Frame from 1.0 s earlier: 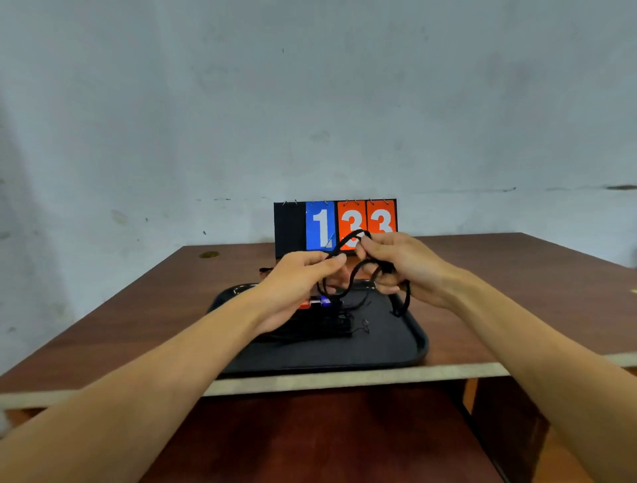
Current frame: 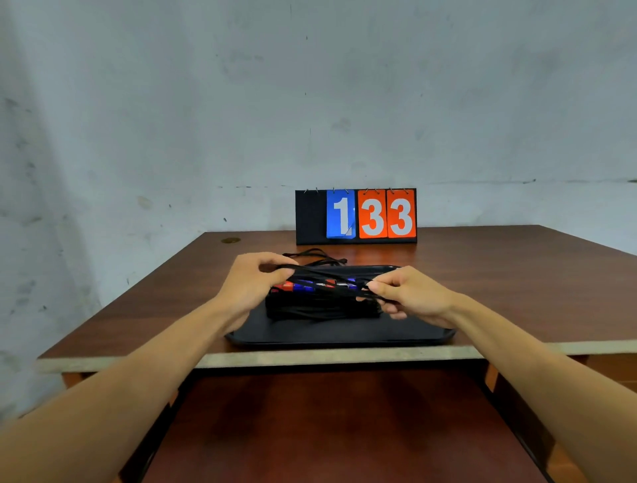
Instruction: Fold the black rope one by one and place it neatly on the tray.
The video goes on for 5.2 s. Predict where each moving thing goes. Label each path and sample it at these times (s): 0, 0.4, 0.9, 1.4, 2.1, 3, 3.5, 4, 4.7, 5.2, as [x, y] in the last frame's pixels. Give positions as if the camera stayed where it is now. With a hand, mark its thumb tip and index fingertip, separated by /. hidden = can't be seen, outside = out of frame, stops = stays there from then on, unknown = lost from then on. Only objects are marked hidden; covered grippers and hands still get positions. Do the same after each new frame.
black rope: [326, 282] [329, 286] [322, 318] [321, 308] [320, 318] [320, 318] [320, 318] [320, 318] [320, 318] hidden
black rope: [317, 257] [317, 257] [317, 257] [317, 257] [294, 243] [298, 191] [321, 171] [319, 176] [310, 242] [320, 304]
left hand: [290, 272]/[298, 264] [281, 291]/[288, 286] [276, 319]/[283, 313] [275, 308]/[273, 304] [239, 262]/[252, 259] [263, 247]/[272, 227] [315, 195]/[316, 207] [296, 177]/[303, 197] [269, 218]/[283, 226] [273, 300]/[274, 294]
right hand: [367, 284]/[375, 307] [375, 282]/[376, 283] [371, 313]/[368, 312] [366, 295]/[370, 302] [311, 252]/[311, 252] [321, 182]/[319, 176] [358, 151]/[362, 148] [373, 219]/[367, 221] [357, 251]/[349, 262] [374, 302]/[369, 298]

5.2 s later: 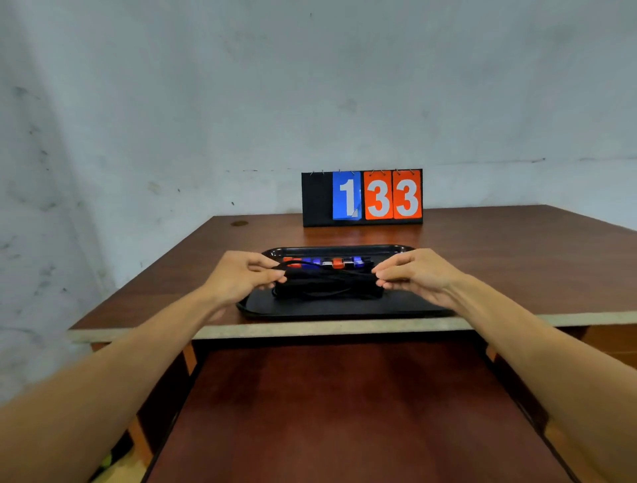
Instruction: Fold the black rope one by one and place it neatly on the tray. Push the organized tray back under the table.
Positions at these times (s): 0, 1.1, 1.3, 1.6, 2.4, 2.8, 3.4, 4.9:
black rope: [326, 274] [325, 288] [326, 289] [327, 289] [330, 319] stops
black plastic tray: [343, 284] [343, 284] [343, 284] [343, 284] [343, 284] [343, 284] [343, 284] [347, 408]
left hand: [282, 276]/[283, 270] [280, 294]/[276, 290] [277, 292]/[277, 291] [275, 284]/[280, 288] [260, 271]/[254, 274] [250, 280]/[247, 288] [206, 371]/[226, 362] [227, 405]/[221, 386]
right hand: [379, 277]/[373, 273] [373, 290]/[377, 288] [373, 287]/[377, 288] [377, 287]/[376, 288] [423, 271]/[429, 261] [442, 281]/[443, 284] [512, 374]/[505, 383] [469, 395]/[469, 389]

